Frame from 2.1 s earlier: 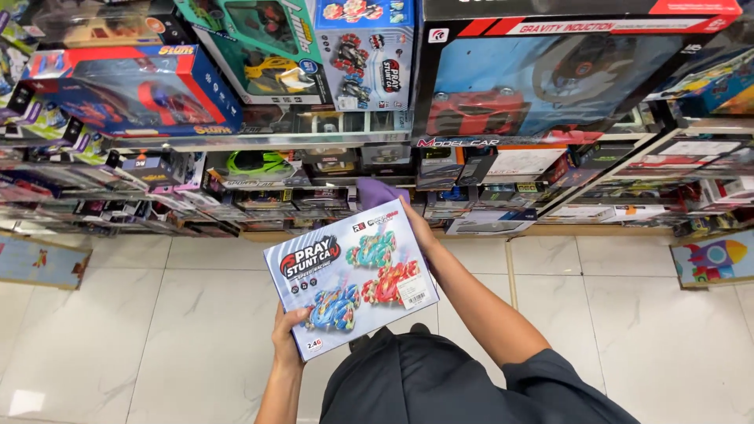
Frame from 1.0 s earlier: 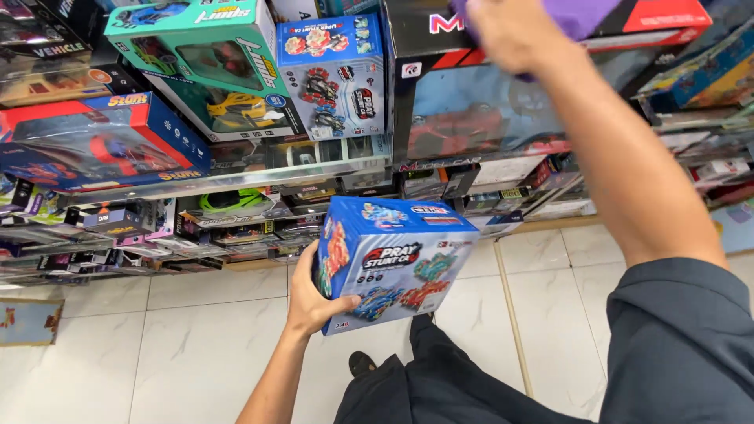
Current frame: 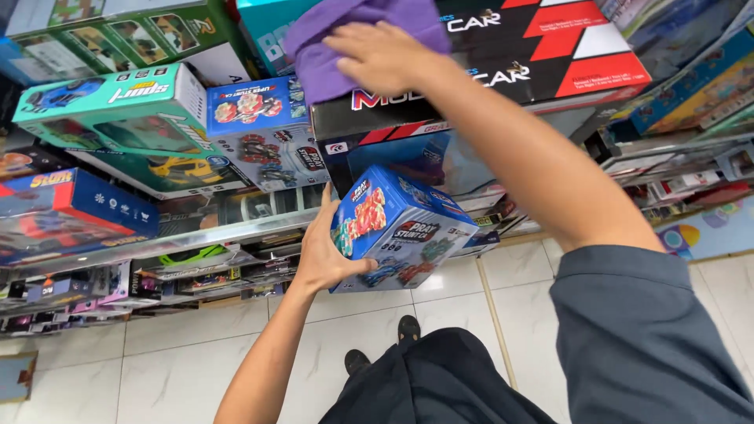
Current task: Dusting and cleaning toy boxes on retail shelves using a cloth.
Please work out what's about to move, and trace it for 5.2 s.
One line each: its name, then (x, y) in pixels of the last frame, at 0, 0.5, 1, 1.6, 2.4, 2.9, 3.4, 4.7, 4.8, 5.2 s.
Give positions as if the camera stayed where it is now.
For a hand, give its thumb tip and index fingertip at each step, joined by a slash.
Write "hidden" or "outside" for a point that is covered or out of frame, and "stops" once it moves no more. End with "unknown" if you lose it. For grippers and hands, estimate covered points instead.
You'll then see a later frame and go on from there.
purple cloth: (353, 41) (431, 24) (553, 34) (430, 208) (450, 341) (466, 409) (469, 413) (412, 292) (441, 275) (443, 309)
blue Spray Stunt Car box: (401, 231) (401, 231) (392, 231) (366, 275) (374, 351) (395, 359) (409, 360) (370, 341) (351, 309) (303, 197)
left hand: (373, 266)/(345, 202) (373, 263)/(348, 203) (365, 259)/(345, 207) (340, 299)/(316, 241) (352, 405)/(331, 338) outside/(350, 364) outside/(361, 371) (375, 400)/(317, 354) (337, 376)/(283, 320) (269, 257)/(225, 191)
right hand: (342, 66)/(329, 38) (375, 47)/(378, 18) (530, 28)/(538, 22) (430, 222)/(440, 212) (444, 312)/(427, 299) (477, 341)/(451, 329) (471, 347)/(443, 340) (416, 280)/(410, 274) (461, 248)/(447, 248) (466, 280)/(458, 282)

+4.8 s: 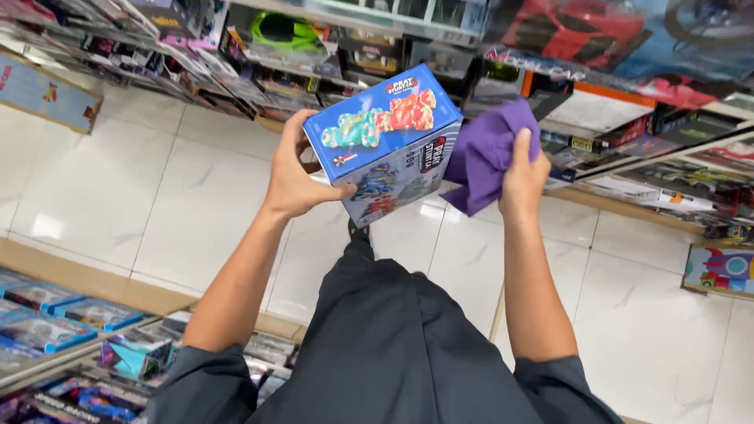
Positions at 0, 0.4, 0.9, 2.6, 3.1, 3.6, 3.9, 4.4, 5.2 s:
purple cloth: (489, 155) (468, 199) (458, 266) (408, 235) (407, 224) outside (350, 13) (335, 69) (363, 139)
blue Spray Stunt Car box: (386, 141) outside outside outside stops
teal Sport Car box: outside outside outside hidden hidden outside (298, 126) (352, 133) (308, 157)
left hand: (353, 186)/(319, 112) (329, 31)/outside outside unknown
right hand: (527, 132)/(509, 130) (507, 179)/(496, 180) (494, 257)/(485, 257) (429, 220)/(426, 223) (433, 208)/(427, 208) (481, 39)/outside (280, 74)/(303, 5) (321, 133)/(326, 54) (342, 111)/(343, 111)

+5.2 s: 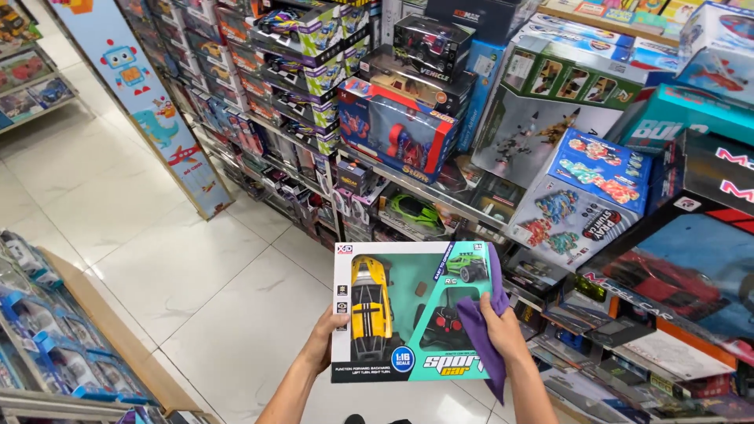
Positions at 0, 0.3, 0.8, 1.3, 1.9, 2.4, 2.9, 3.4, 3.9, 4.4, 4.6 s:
purple cloth: (488, 324) (494, 293) (512, 304) (515, 303) (488, 278) (402, 289) (490, 276) (500, 236) (549, 167) (552, 159) (554, 159)
teal Sport Car box: (415, 312) (414, 327) (418, 322) (432, 313) (451, 309) (412, 259) (368, 240) (427, 236) (508, 183) (521, 187) (530, 189)
left hand: (348, 315)/(360, 298) (355, 323)/(365, 308) (367, 312)/(378, 299) (389, 309)/(399, 296) (390, 307)/(395, 293) (334, 285)/(338, 271) (288, 277)/(304, 267) (358, 270)/(373, 262) (391, 231)/(393, 210) (392, 178)/(393, 164) (395, 146)/(397, 123)
right hand: (483, 295)/(475, 293) (485, 283)/(492, 271) (500, 284)/(523, 263) (469, 291)/(501, 263) (422, 272)/(450, 241) (387, 342)/(365, 300) (525, 255)/(522, 245) (482, 216)/(486, 184) (539, 158)/(538, 119) (537, 143)/(554, 116) (539, 150)/(554, 119)

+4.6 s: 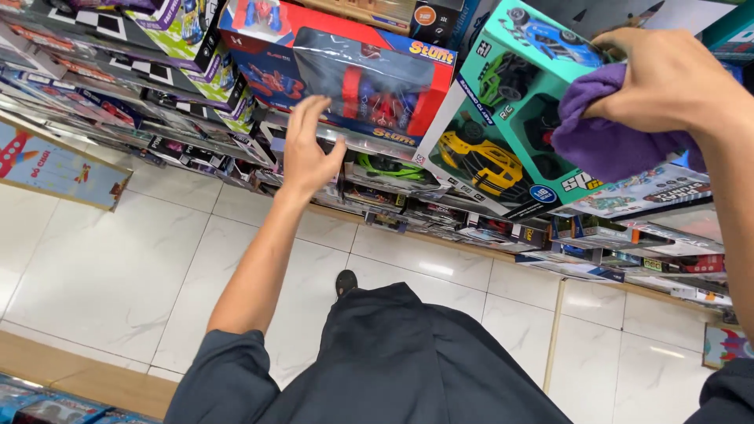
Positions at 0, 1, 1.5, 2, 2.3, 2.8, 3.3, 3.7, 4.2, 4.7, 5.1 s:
purple cloth: (613, 124) (624, 97) (602, 75) (575, 48) (450, 103) (471, 205) (536, 227) (528, 278) (522, 263) (535, 262) (559, 255)
teal Sport Car box: (524, 112) (538, 89) (527, 77) (513, 63) (513, 63) (513, 63) (513, 63) hidden hidden hidden hidden
red and blue Stunt car box: (336, 77) (342, 82) (368, 83) (393, 88) (432, 121) (452, 201) (413, 246) (396, 285) (415, 263) (415, 268) (422, 249)
left hand: (341, 140)/(330, 103) (279, 70)/(319, 22) (291, 77)/(320, 21) (330, 97)/(347, 34) (365, 132)/(372, 82) (392, 241)/(379, 180) (363, 310)/(341, 243) (307, 276)/(313, 249) (330, 326)/(351, 298) (342, 342)/(354, 310) (351, 342)/(362, 306)
right hand: (587, 112)/(600, 43) (626, 75)/(631, 46) unknown

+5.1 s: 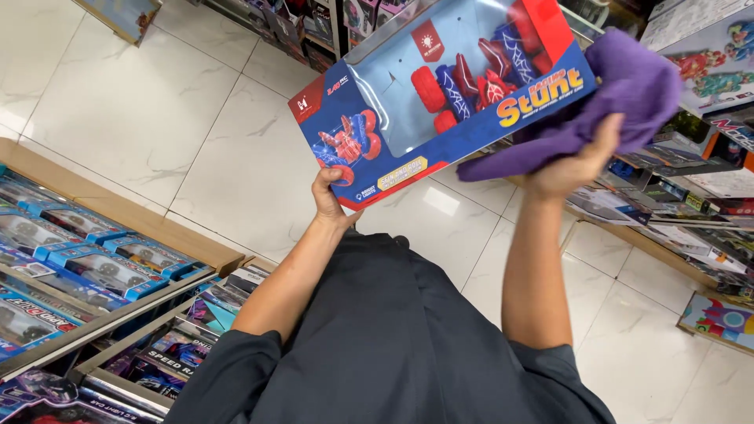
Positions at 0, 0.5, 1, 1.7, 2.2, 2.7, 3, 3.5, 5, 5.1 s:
purple cloth: (595, 108) (465, 99) (409, 126) (508, 69) (524, 74) (551, 153) (599, 156) (546, 164) outside outside
red and blue Stunt car box: (438, 100) (421, 74) (423, 70) (427, 105) (410, 94) (423, 109) (453, 100) (516, 100) outside outside
left hand: (339, 172)/(357, 148) (363, 171)/(373, 151) (362, 174)/(374, 150) (365, 193)/(362, 155) (349, 190)/(349, 150) (333, 182)/(340, 138) (351, 166)/(363, 134) (445, 197)/(450, 175) (360, 80)/(368, 90) (363, 79)/(371, 89)
right hand: (622, 121)/(600, 87) (433, 111)/(480, 66) (370, 169)/(398, 118) (420, 58)/outside (465, 98)/(509, 48) (578, 108)/(546, 106) (640, 147)/(611, 123) (550, 138)/(544, 120) outside outside

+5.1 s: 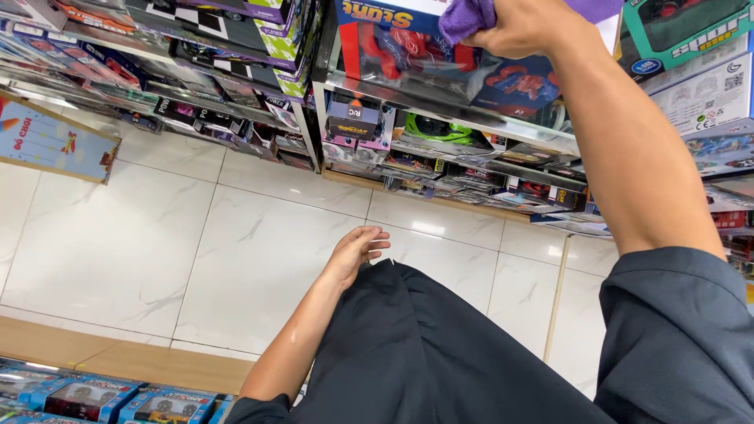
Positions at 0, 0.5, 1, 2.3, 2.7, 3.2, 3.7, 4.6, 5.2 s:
purple cloth: (495, 16) (508, 17) (571, 43) (509, 126) (508, 123) (504, 180) (504, 294) (573, 164) (547, 203)
red and blue Stunt car box: (465, 53) (449, 39) (442, 50) (431, 52) (432, 51) (436, 33) stops
small black Vehicle box: hidden hidden hidden hidden hidden outside outside (488, 222) (478, 256)
left hand: (374, 229)/(380, 230) (372, 227)/(379, 227) (349, 172)/(346, 160) (323, 37)/(322, 33) (327, 42)/(321, 38) outside outside (464, 266)/(458, 231) (470, 314)/(435, 288)
right hand: (467, 43)/(471, 8) (479, 35)/(481, 4) (580, 55)/(583, 26) (505, 114)/(508, 99) (504, 113)/(505, 98) (531, 171)/(531, 159) (528, 290)/(521, 282) (564, 181)/(523, 166) (528, 216)/(493, 196)

